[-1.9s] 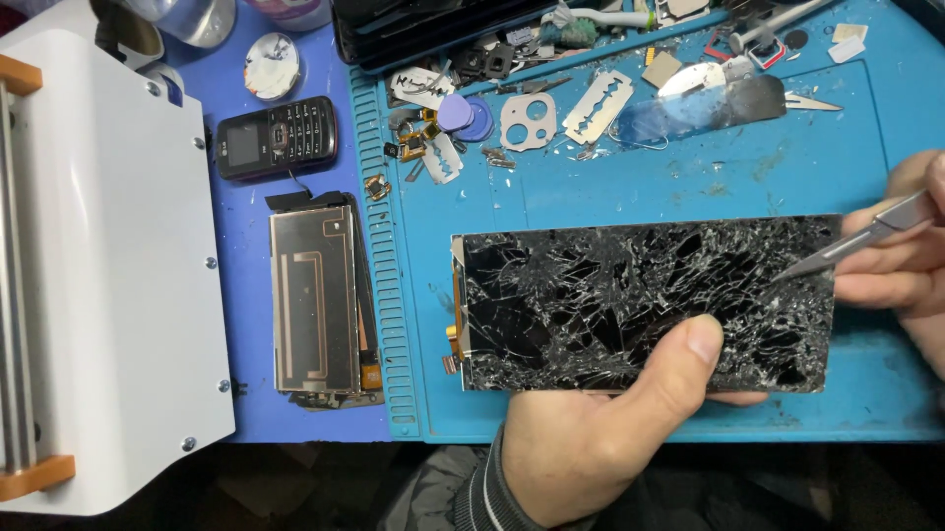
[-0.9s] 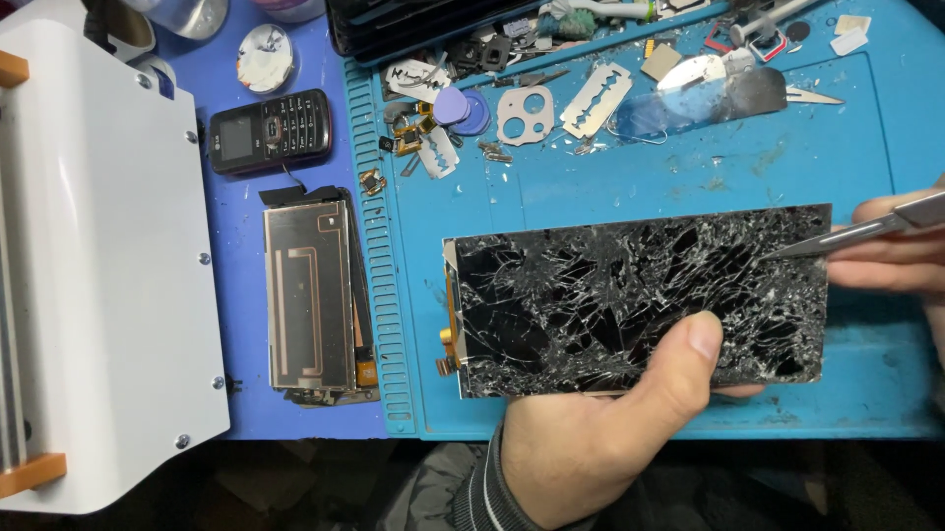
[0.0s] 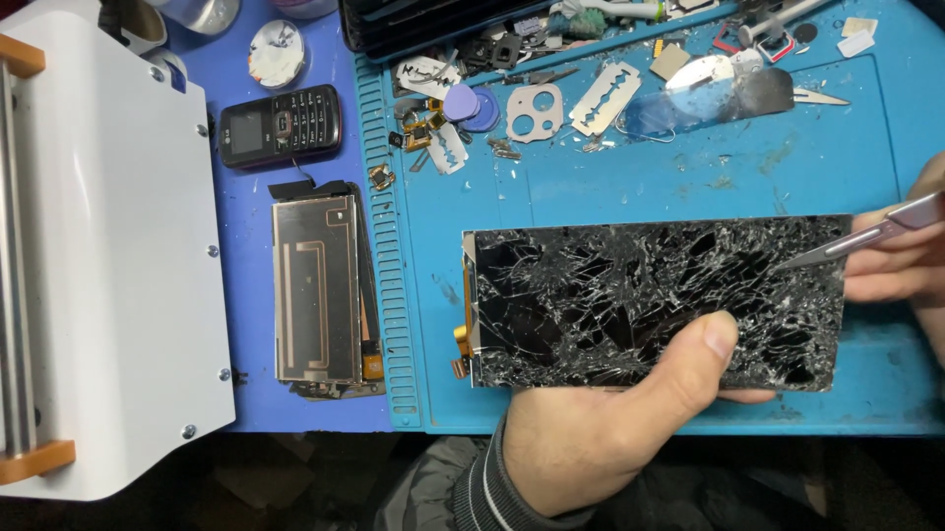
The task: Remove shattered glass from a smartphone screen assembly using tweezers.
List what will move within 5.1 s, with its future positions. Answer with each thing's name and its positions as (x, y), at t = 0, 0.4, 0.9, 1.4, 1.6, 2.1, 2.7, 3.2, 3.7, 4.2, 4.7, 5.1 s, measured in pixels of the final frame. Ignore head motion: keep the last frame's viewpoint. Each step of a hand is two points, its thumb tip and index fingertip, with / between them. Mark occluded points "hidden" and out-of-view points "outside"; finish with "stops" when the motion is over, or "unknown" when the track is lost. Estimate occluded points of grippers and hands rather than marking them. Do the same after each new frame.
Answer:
metal tweezers: (871, 236) (874, 229) (879, 235) (885, 244) (881, 242) (881, 239) (880, 243) (889, 224) (872, 253) (900, 207) (890, 249) (890, 243)
left hand: (724, 352)/(736, 307) (720, 353)/(737, 307) (720, 354)/(729, 303) (733, 363)/(746, 300) (722, 359)/(733, 294) (728, 356)/(745, 312) (730, 359)/(743, 329) (713, 345)/(727, 301) (707, 344)/(720, 288) (702, 344)/(710, 292) (704, 364)/(718, 344) (703, 365)/(713, 307)
right hand: (880, 252)/(880, 217) (883, 241)/(877, 208) (879, 267)/(872, 238) (900, 235)/(865, 238) (900, 241)/(870, 246) (893, 278)/(873, 251) (890, 259)/(877, 233) (905, 237)/(871, 222) (904, 238)/(876, 216) (935, 207)/(890, 184) (934, 236)/(895, 222) (922, 232)/(873, 203)

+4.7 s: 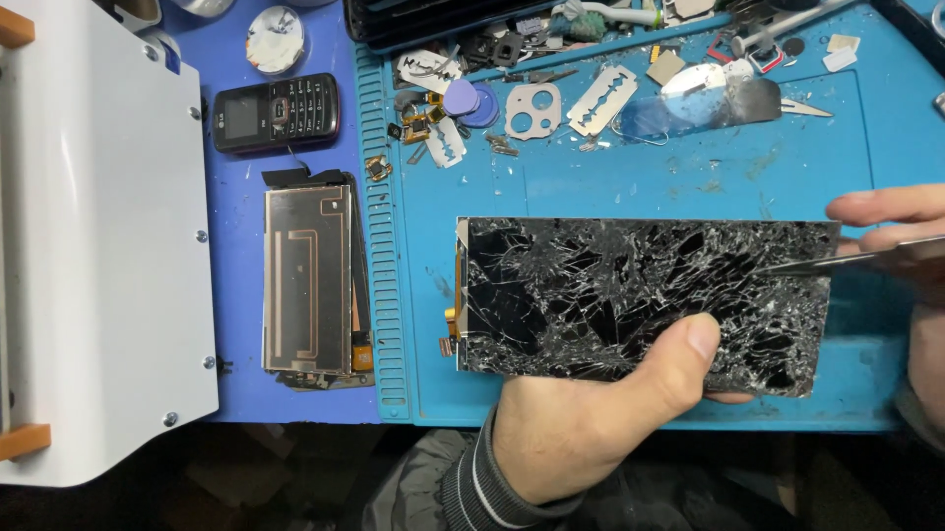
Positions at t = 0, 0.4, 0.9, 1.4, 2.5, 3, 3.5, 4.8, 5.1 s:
shattered smartphone screen assembly: (644, 301) (643, 301) (664, 320) (634, 275) (642, 263) (646, 274) stops
metal tweezers: (871, 258) (871, 253) (868, 269) (853, 264) (865, 261) (876, 267) (864, 268) (871, 281) (870, 281)
left hand: (703, 357)/(714, 339) (702, 357)/(711, 303) (702, 368)/(704, 282) (662, 312)/(658, 287) (684, 320)/(682, 298) (679, 318)/(678, 293) (682, 316)/(683, 286) (674, 311)/(684, 283) (677, 311)/(678, 277)
right hand: (912, 246)/(876, 232) (901, 242)/(855, 215) (897, 259)/(869, 241) (884, 278)/(852, 259) (891, 274)/(856, 241) outside/(869, 248) (918, 258)/(860, 242) (923, 279)/(847, 263) (895, 274)/(848, 256)

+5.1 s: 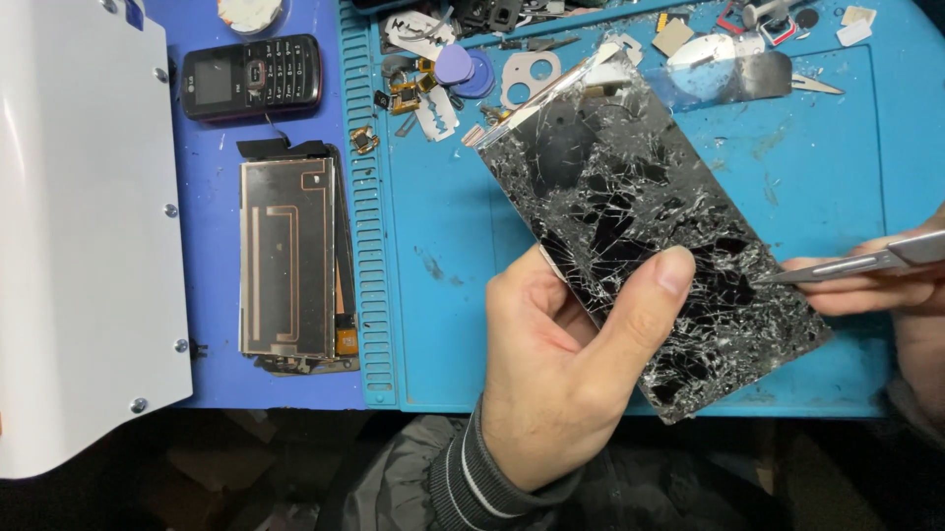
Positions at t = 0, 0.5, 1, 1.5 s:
metal tweezers: (868, 261) (869, 261) (873, 237) (865, 254)
left hand: (677, 278)/(678, 244) (677, 281)/(679, 255) (678, 288)/(682, 260) (611, 242)/(609, 325)
right hand: (894, 254)/(847, 237) (872, 275)/(833, 257) outside/(884, 231) (909, 262)/(855, 243)

